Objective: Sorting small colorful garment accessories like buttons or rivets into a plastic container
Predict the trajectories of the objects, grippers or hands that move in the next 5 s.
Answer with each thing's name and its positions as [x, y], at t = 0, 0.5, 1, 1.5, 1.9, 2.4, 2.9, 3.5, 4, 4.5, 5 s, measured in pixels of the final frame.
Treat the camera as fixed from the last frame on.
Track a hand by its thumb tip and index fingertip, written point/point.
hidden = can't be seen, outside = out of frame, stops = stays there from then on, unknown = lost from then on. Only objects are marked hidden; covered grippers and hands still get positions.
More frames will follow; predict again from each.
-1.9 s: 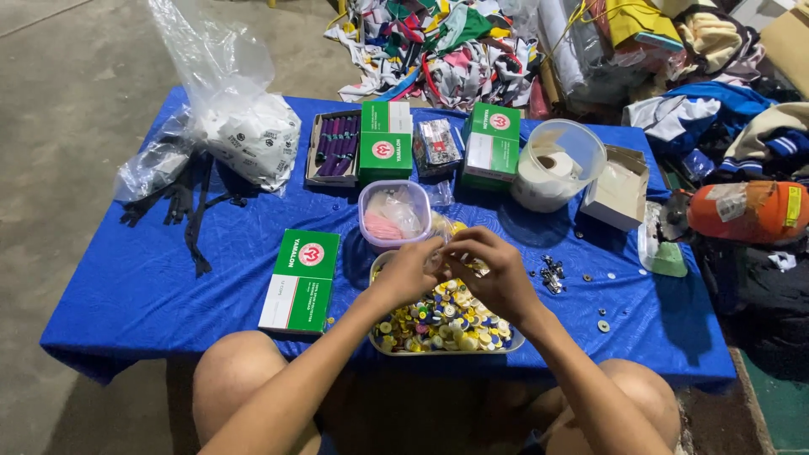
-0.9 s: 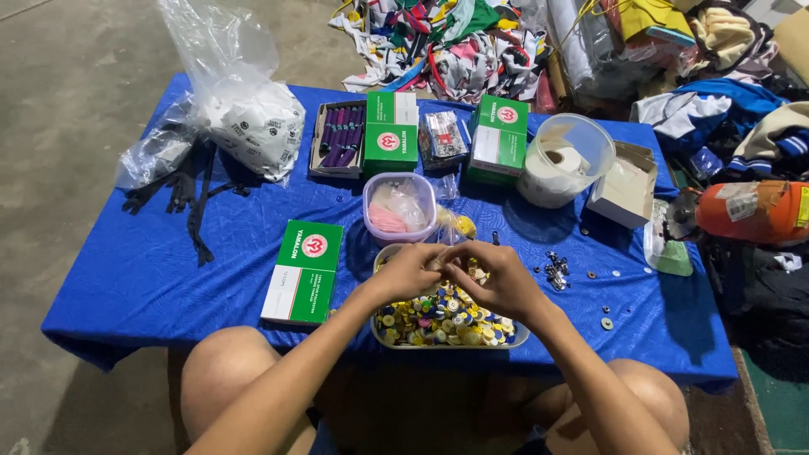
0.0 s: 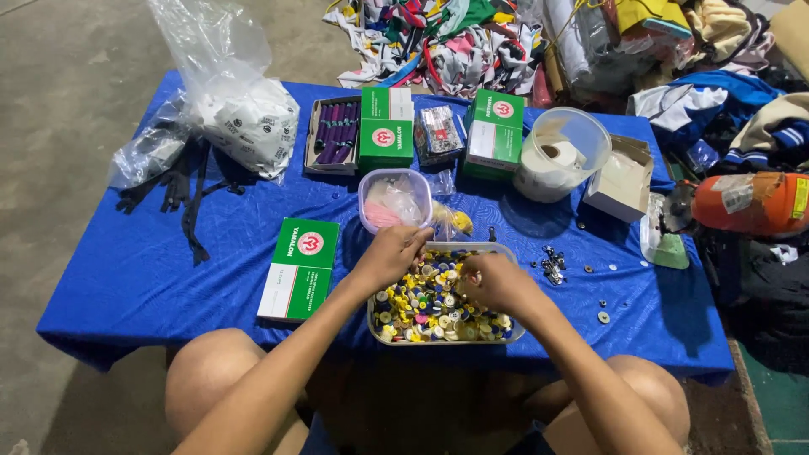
small clear bag of cream buttons: [421, 252] [423, 249] [426, 245] [429, 242] [429, 235] [445, 245] [439, 255] [445, 254] [443, 252] [445, 239] [407, 226]
left hand: [432, 235]/[426, 259] [439, 273]/[427, 267] [436, 272]/[435, 268] [451, 249]/[451, 241] [454, 235]/[458, 225] [463, 263]/[457, 247] [452, 269]/[455, 259] [448, 272]/[463, 249] [450, 266]/[470, 259] [463, 246]/[470, 241] [424, 217]/[432, 221]
right hand: [465, 281]/[462, 275] [450, 284]/[451, 281] [445, 272]/[445, 268] [452, 254]/[450, 235] [456, 234]/[452, 223] [460, 238]/[455, 227] [440, 263]/[433, 254] [463, 249]/[456, 237] [455, 258]/[444, 239] [466, 234]/[466, 228] [468, 286]/[478, 280]

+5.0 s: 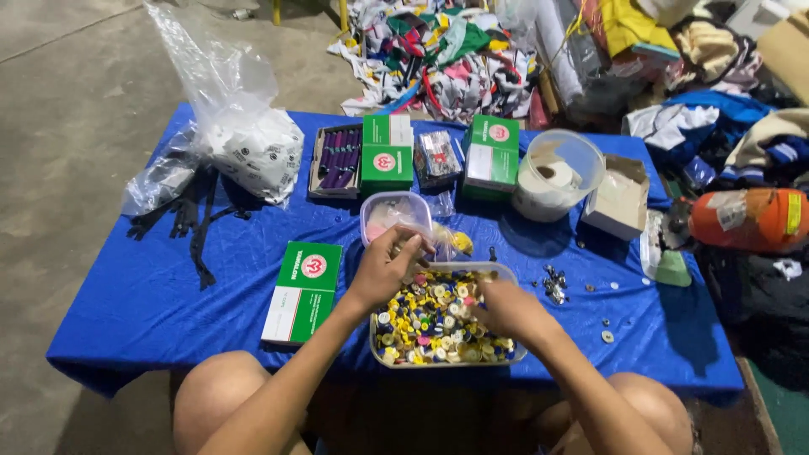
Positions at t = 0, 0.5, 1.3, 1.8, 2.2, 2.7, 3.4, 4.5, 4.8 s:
small clear bag of cream buttons: [407, 249] [414, 249] [430, 264] [432, 310] [421, 289] [431, 296] [429, 285] [430, 281] [423, 280]
left hand: [424, 240]/[432, 244] [434, 239]/[439, 242] [451, 275]/[433, 268] [434, 324]/[423, 321] [426, 302]/[421, 295] [431, 312]/[426, 297] [436, 290]/[429, 289] [422, 291]/[421, 286] [420, 289]/[418, 284]
right hand: [469, 307]/[479, 302] [454, 297]/[455, 291] [454, 291]/[457, 297] [457, 345]/[464, 320] [442, 315]/[438, 291] [447, 312]/[445, 302] [462, 297]/[461, 284] [450, 288]/[455, 278] [443, 291]/[437, 277]

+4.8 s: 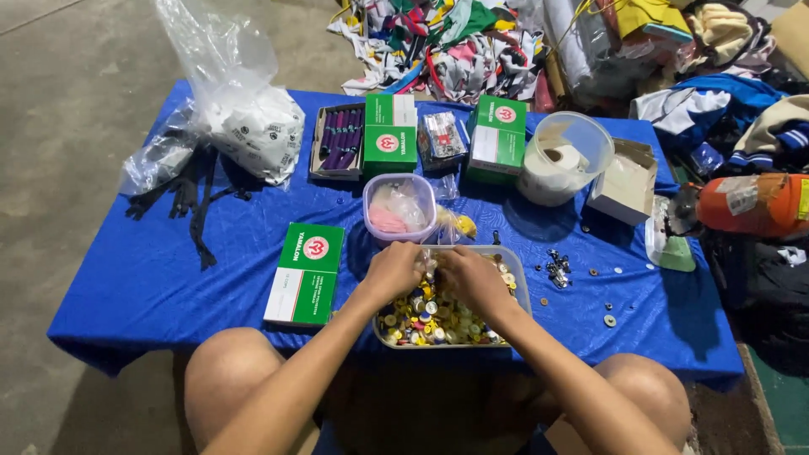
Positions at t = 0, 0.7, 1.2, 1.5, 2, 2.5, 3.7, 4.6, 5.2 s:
small clear bag of cream buttons: [426, 262] [430, 256] [429, 255] [437, 255] [435, 253] [432, 248] [455, 244] [450, 255] [470, 200]
left hand: [422, 271]/[420, 266] [432, 268]/[431, 265] [427, 262]/[427, 261] [435, 264]/[445, 258] [437, 264]/[439, 256] [444, 264]/[450, 246] [463, 256]/[469, 237] [455, 237]/[465, 235] [438, 198]/[433, 184]
right hand: [445, 273]/[440, 259] [454, 271]/[452, 261] [456, 263]/[459, 254] [453, 257]/[451, 243] [451, 256]/[448, 242] [446, 252]/[446, 239] [463, 239]/[463, 231] [464, 242]/[458, 218] [474, 200]/[483, 199]

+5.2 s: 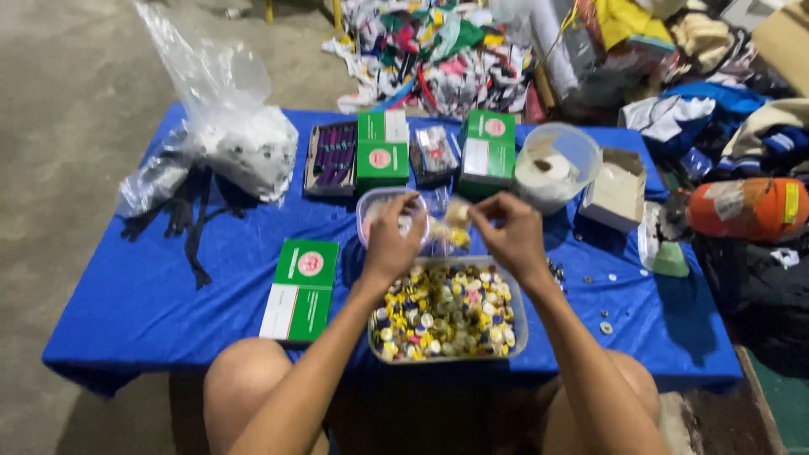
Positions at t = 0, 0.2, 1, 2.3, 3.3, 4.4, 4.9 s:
small clear bag of cream buttons: [459, 214] [461, 194] [447, 223] stops
small clear plastic bag: hidden hidden [405, 228] [436, 249] [442, 255] [444, 257] [445, 275]
left hand: [428, 212]/[424, 198] [420, 243]/[409, 229] [405, 236]/[406, 237] [414, 214]/[419, 223] [451, 250]/[457, 269] [428, 248]/[430, 250] [452, 278]/[454, 271]
right hand: [464, 213]/[473, 212] [468, 201]/[473, 199] [453, 259]/[452, 252] [452, 254]/[458, 252] [440, 262]/[449, 250] [477, 266]/[465, 259] [445, 288]/[439, 279]

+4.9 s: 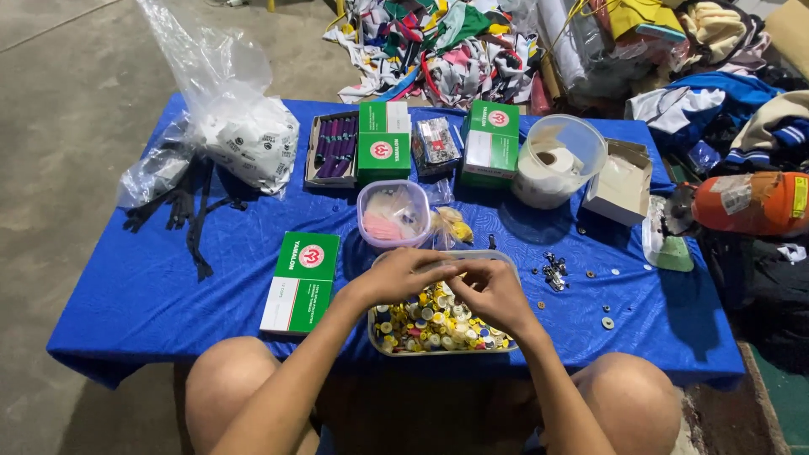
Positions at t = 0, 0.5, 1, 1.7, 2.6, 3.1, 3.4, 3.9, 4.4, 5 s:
small clear plastic bag: [445, 268] [417, 247] [411, 264] [413, 261] [421, 262] [418, 261] [434, 268] [440, 273] stops
handful of yellow buttons: hidden hidden hidden hidden [439, 272] [445, 268] [458, 264] [459, 264] [451, 273] [458, 277]
left hand: [452, 270]/[455, 264] [439, 260]/[431, 230] [424, 270]/[417, 255] [426, 257]/[422, 263] [439, 274]/[434, 253] [435, 274]/[434, 253] [449, 285]/[446, 267] [462, 298]/[450, 266] [454, 301]/[452, 263] [457, 303]/[456, 267]
right hand: [445, 280]/[440, 272] [425, 290]/[419, 285] [449, 284]/[444, 278] [422, 283]/[421, 274] [444, 271]/[436, 264] [452, 265]/[443, 261] [465, 262]/[457, 256] [464, 264]/[456, 257] [453, 276]/[445, 264] [465, 282]/[451, 258]

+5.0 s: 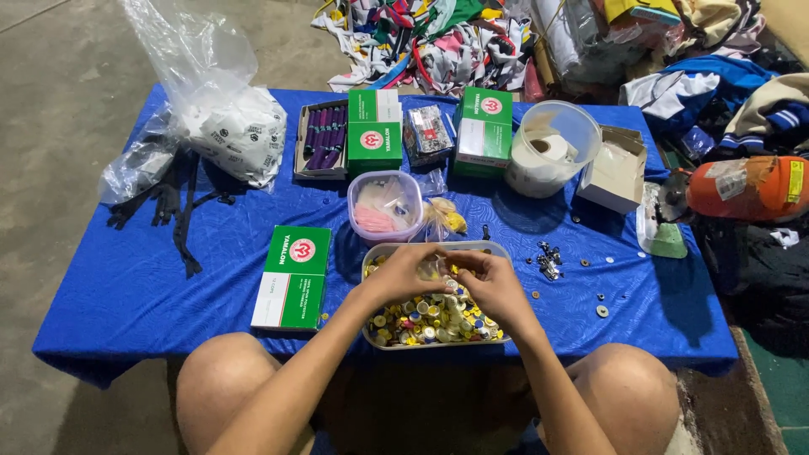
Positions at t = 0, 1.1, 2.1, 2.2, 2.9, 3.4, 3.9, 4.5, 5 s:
small clear plastic bag: [434, 268] [439, 254] [463, 284] [468, 283] [463, 267] [454, 264] [461, 263] [455, 271] [457, 262]
handful of yellow buttons: [453, 269] hidden [479, 247] [486, 247] hidden hidden hidden hidden hidden
left hand: [452, 296]/[450, 258] [453, 278]/[455, 234] [471, 299]/[458, 271] [474, 305]/[460, 279] [463, 283]/[465, 239] [473, 288]/[466, 233] [481, 281]/[478, 250] [469, 274]/[469, 261] [478, 275]/[476, 250]
right hand: [459, 274]/[445, 250] [458, 258]/[443, 233] [484, 239]/[485, 219] [490, 241]/[491, 220] [493, 243]/[484, 224] [477, 249]/[466, 227] [485, 259]/[476, 224] [480, 254]/[473, 214] [484, 255]/[489, 206]

